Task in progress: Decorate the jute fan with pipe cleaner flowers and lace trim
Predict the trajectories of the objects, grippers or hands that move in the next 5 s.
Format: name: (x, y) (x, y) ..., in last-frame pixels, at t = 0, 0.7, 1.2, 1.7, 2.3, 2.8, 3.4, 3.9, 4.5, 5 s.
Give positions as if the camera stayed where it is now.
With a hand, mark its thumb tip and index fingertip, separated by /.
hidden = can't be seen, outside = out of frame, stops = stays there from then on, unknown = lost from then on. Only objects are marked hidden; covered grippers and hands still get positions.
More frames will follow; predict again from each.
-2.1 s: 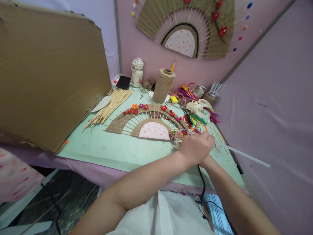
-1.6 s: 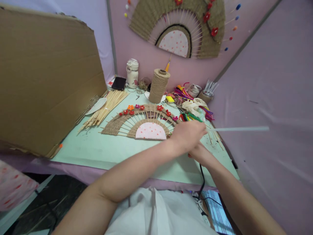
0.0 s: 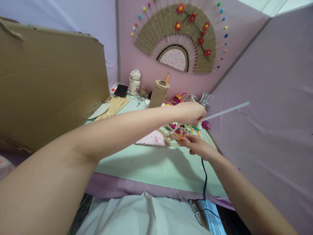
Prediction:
left hand: (195, 125)/(194, 124) (193, 129)/(193, 129) (192, 130)/(192, 129) (197, 129)/(202, 128) (176, 129)/(178, 126) (153, 142)/(151, 138) stops
right hand: (178, 141)/(179, 144) (176, 143)/(180, 146) (177, 142)/(179, 146) (180, 141)/(180, 144) (177, 141)/(181, 144) (175, 139)/(179, 143) (174, 140)/(178, 144) (175, 140)/(179, 146) (176, 142)/(181, 148) (176, 145)/(184, 150)

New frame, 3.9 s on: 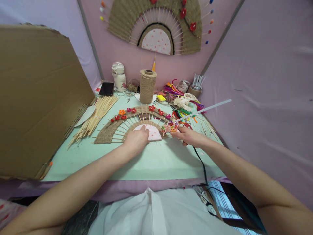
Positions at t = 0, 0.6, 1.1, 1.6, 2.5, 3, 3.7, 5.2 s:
floral hot glue gun: (172, 129) (173, 130) (172, 131) (173, 133) (173, 133) (174, 134) stops
right hand: (170, 132)/(175, 137) (171, 134)/(177, 139) (171, 137)/(180, 141) stops

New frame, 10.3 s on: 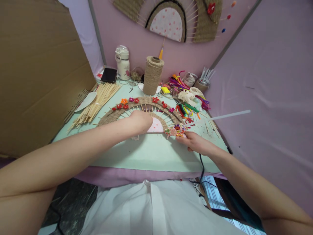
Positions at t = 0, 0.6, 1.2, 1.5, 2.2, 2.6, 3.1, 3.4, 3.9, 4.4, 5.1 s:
floral hot glue gun: (193, 131) (208, 133) (213, 137) stops
strip of white lace trim: (135, 137) (149, 122) (166, 116) (165, 118) (163, 122) (162, 123) stops
left hand: (144, 128)/(145, 126) (158, 118)/(153, 118) (171, 115)/(170, 115) (163, 112)/(166, 111) (162, 114)/(162, 117) (160, 113)/(160, 116) (158, 113)/(159, 116) (157, 113)/(158, 115) (154, 113)/(155, 116) (155, 114)/(159, 117) (157, 114)/(158, 118)

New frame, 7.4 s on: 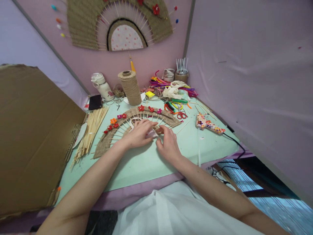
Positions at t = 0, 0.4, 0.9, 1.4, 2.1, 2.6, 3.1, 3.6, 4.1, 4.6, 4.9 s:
strip of white lace trim: (155, 132) (155, 131) (155, 132) (155, 132) (136, 122) stops
bundle of cream lace: (175, 90) (175, 90) (175, 90) (175, 90) (175, 90) (175, 90) (175, 90) (175, 90) (175, 90) (162, 77) (169, 87)
black and green pipe cleaners: (176, 102) (176, 102) (176, 102) (176, 102) (173, 100) (171, 103) (176, 93) (176, 92) (176, 92) (176, 62) (182, 69)
left hand: (153, 137)/(158, 126) (152, 136)/(159, 123) (154, 138)/(157, 123) (154, 138)/(158, 124) (120, 132)/(117, 126) (118, 134)/(118, 130) (118, 135)/(119, 131) (119, 135)/(120, 132) (120, 135)/(121, 133) (117, 134)/(118, 131) (117, 133)/(118, 132)
right hand: (160, 138)/(159, 127) (158, 139)/(158, 126) (158, 139)/(157, 127) (161, 141)/(159, 130) (175, 103)/(177, 104) (167, 103)/(172, 102) (175, 90)/(179, 90) (174, 91)/(178, 87) (176, 91)/(177, 89) (184, 61)/(184, 67) (183, 69)/(187, 70)

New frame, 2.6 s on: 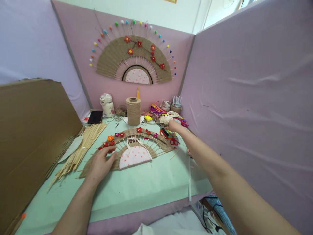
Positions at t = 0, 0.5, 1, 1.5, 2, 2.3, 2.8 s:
bundle of cream lace: (168, 117) (168, 117) (168, 117) (168, 117) (162, 108) (167, 116) (165, 120)
black and green pipe cleaners: (167, 129) (172, 121) (172, 120) (172, 121) (174, 99) (178, 104) hidden
right hand: (164, 129)/(168, 128) (172, 118)/(174, 119) (170, 119)/(174, 117) (172, 120)/(173, 118) (180, 100)/(179, 103) (179, 105)/(182, 105) (171, 118)/(173, 116)

